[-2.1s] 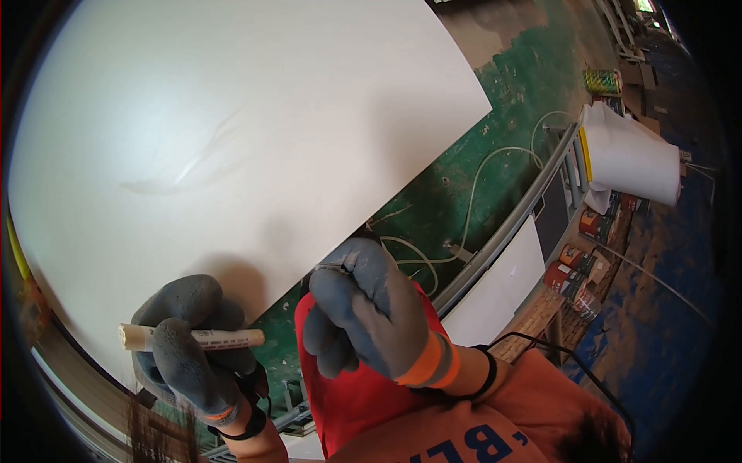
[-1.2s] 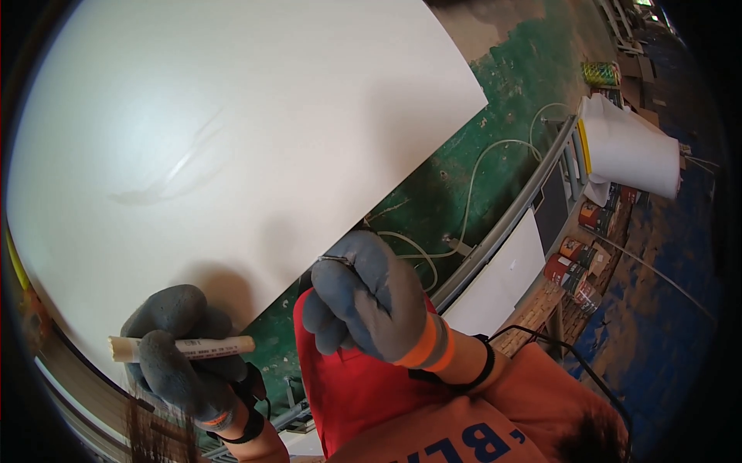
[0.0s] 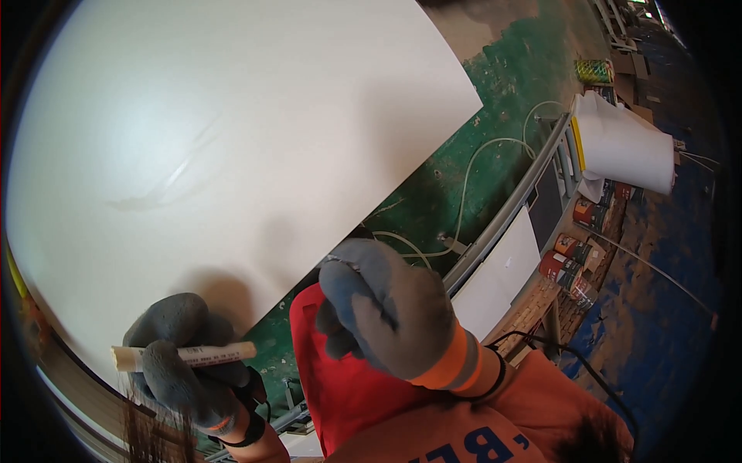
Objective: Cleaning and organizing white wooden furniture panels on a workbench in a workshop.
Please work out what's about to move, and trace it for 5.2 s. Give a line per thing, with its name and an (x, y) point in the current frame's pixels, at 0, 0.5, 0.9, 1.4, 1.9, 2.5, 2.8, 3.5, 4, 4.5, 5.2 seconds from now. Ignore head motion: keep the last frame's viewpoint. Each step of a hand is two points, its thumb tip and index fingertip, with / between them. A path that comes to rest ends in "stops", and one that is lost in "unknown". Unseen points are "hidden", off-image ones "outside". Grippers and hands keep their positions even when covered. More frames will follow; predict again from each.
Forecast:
small metal blade: (342, 262) (341, 256) (334, 267) (330, 267) (347, 256) (338, 258) (338, 259) (344, 258) (336, 267) (355, 261) (329, 277)
left hand: (142, 342)/(177, 305) (144, 338)/(177, 303) (145, 336)/(181, 300) (142, 338)/(184, 310) (139, 336)/(183, 317) (140, 332)/(180, 310) (142, 334)/(181, 306) (144, 339)/(180, 302) (151, 336)/(193, 309) (144, 336)/(195, 306) (144, 337)/(178, 301)
right hand: (346, 278)/(332, 268) (335, 262)/(321, 271) (329, 269)/(319, 285) (321, 274)/(315, 284) (343, 273)/(324, 275) (350, 276)/(319, 269) (352, 276)/(319, 271) (358, 278)/(325, 267) (327, 276)/(314, 278) (349, 283)/(335, 270) (339, 315)/(334, 257)

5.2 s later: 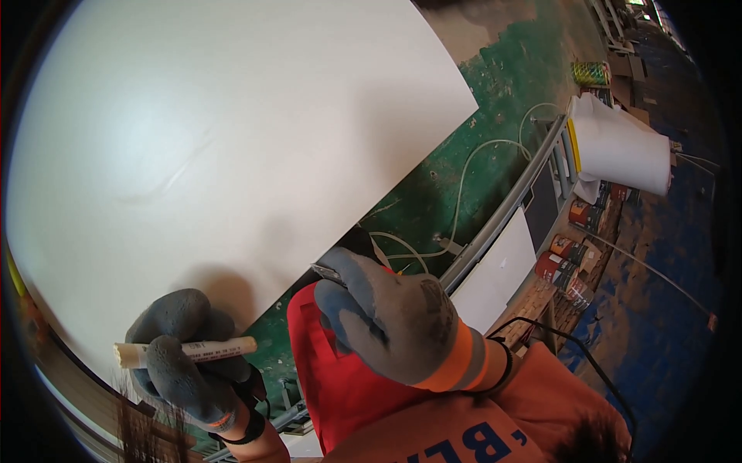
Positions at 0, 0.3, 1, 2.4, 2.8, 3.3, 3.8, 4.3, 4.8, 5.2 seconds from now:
small metal blade: (328, 273) (326, 275) (342, 263) (332, 271) (331, 269) (333, 269) (329, 275) (334, 268) (330, 274) (341, 264)
right hand: (338, 310)/(334, 254) (338, 315)/(324, 257) (351, 298)/(342, 243) (336, 283)/(311, 273) (334, 283)/(309, 270) (341, 292)/(309, 268) (329, 293)/(309, 277) (343, 297)/(319, 261) (336, 299)/(324, 255) (343, 279)/(321, 266)

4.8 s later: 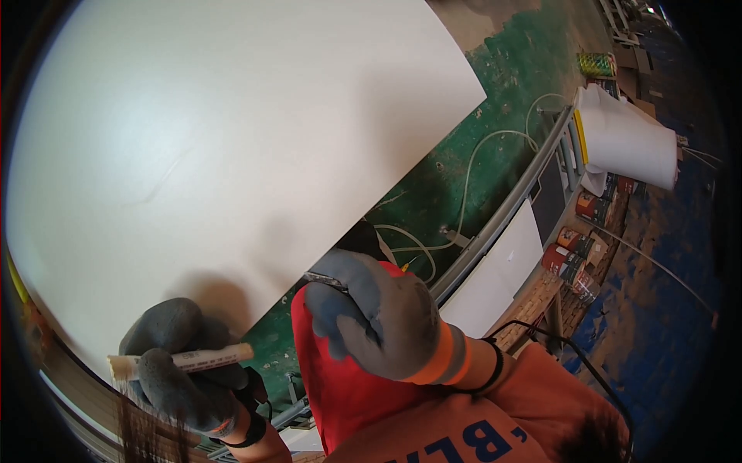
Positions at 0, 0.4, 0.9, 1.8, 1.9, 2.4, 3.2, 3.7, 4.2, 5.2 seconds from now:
cream wax filler stick: (181, 362) (180, 364) (181, 362) (180, 361) (181, 361) (177, 361) (183, 406) (272, 411) (82, 351) hidden
small metal blade: (326, 279) (337, 268) (330, 266) (321, 277) (320, 278) (311, 280) hidden hidden hidden hidden
white wooden panel: (267, 148) (267, 148) (267, 148) (267, 148) (267, 148) (267, 148) (267, 148) (267, 148) (267, 148) (172, 51)
left hand: (134, 341)/(173, 313) (132, 343)/(171, 309) (137, 343)/(177, 307) (133, 342)/(170, 306) (134, 341)/(175, 307) (124, 341)/(166, 310) (139, 404)/(170, 367) (288, 422)/(293, 401) (78, 351)/(90, 350) (145, 246)/(131, 256)
right hand: (332, 304)/(318, 260) (339, 285)/(316, 270) (334, 284)/(313, 269) (323, 306)/(309, 271) (333, 295)/(318, 258) (333, 299)/(318, 259) (410, 195)/(394, 177) (271, 458)/(225, 433) (215, 447)/(166, 366) outside

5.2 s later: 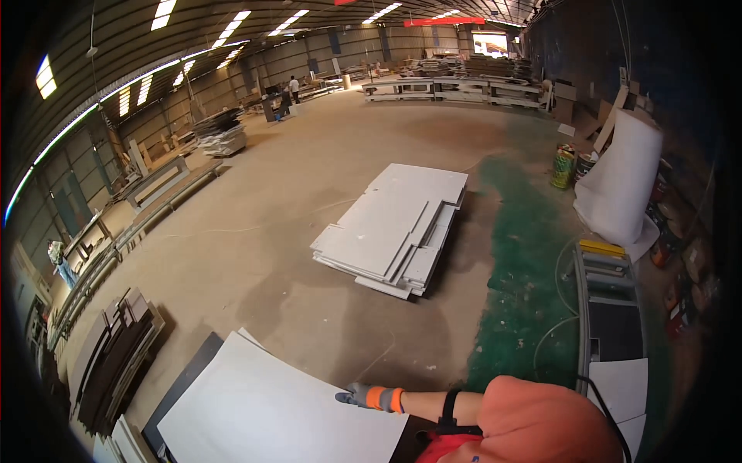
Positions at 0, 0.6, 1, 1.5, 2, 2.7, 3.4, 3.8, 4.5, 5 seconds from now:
white wooden panel: (290, 422) (307, 413) (359, 339) (443, 281) (401, 240) (375, 240) (370, 243) stops
left hand: outside outside (336, 430)/(340, 433) (412, 320)/(414, 341) (393, 283)/(394, 288) (394, 279)/(404, 283) (382, 288)/(381, 298) (378, 283)/(376, 291) (382, 293)/(377, 301) (379, 291)/(378, 291)
right hand: (334, 396)/(344, 387) (370, 383)/(378, 389) (446, 329)/(438, 338) (492, 277)/(496, 285) (439, 232)/(447, 239) (404, 226)/(411, 229) (415, 239)/(415, 238) (418, 238)/(418, 240) (420, 240)/(421, 240) (419, 252)/(422, 252)

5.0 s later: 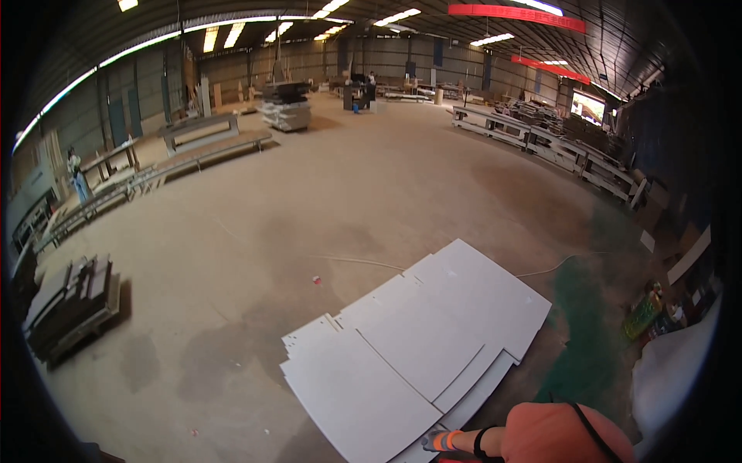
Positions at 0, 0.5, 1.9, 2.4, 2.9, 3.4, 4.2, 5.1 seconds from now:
right hand: (420, 442)/(425, 440) outside unknown

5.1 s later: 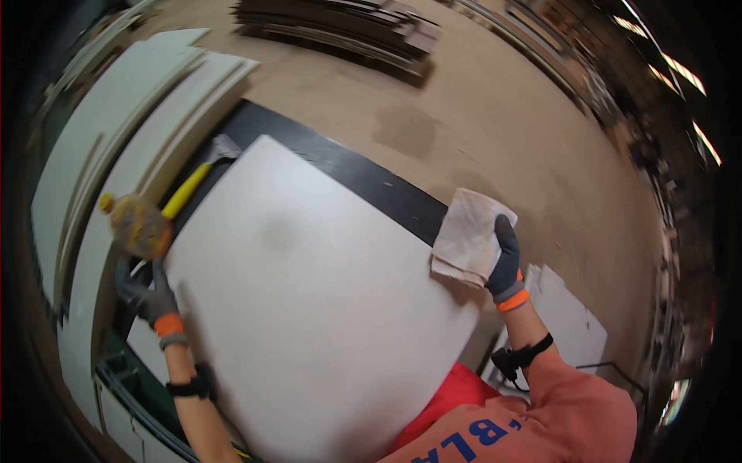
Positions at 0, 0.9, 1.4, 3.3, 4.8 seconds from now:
white wooden panel: (307, 301) (300, 328) (281, 333) (323, 319) (323, 319)
off-white cloth rag: (470, 237) (505, 301) (508, 297) (302, 160) (166, 341)
left hand: (152, 264)/(121, 261) (171, 294)/(148, 286) (180, 281)/(153, 271) (215, 283)/(179, 286) outside/(366, 462)
right hand: (503, 217)/(470, 207) (467, 335)/(482, 294) (481, 337)/(483, 299) (283, 209)/(268, 167) (218, 249)/(223, 234)

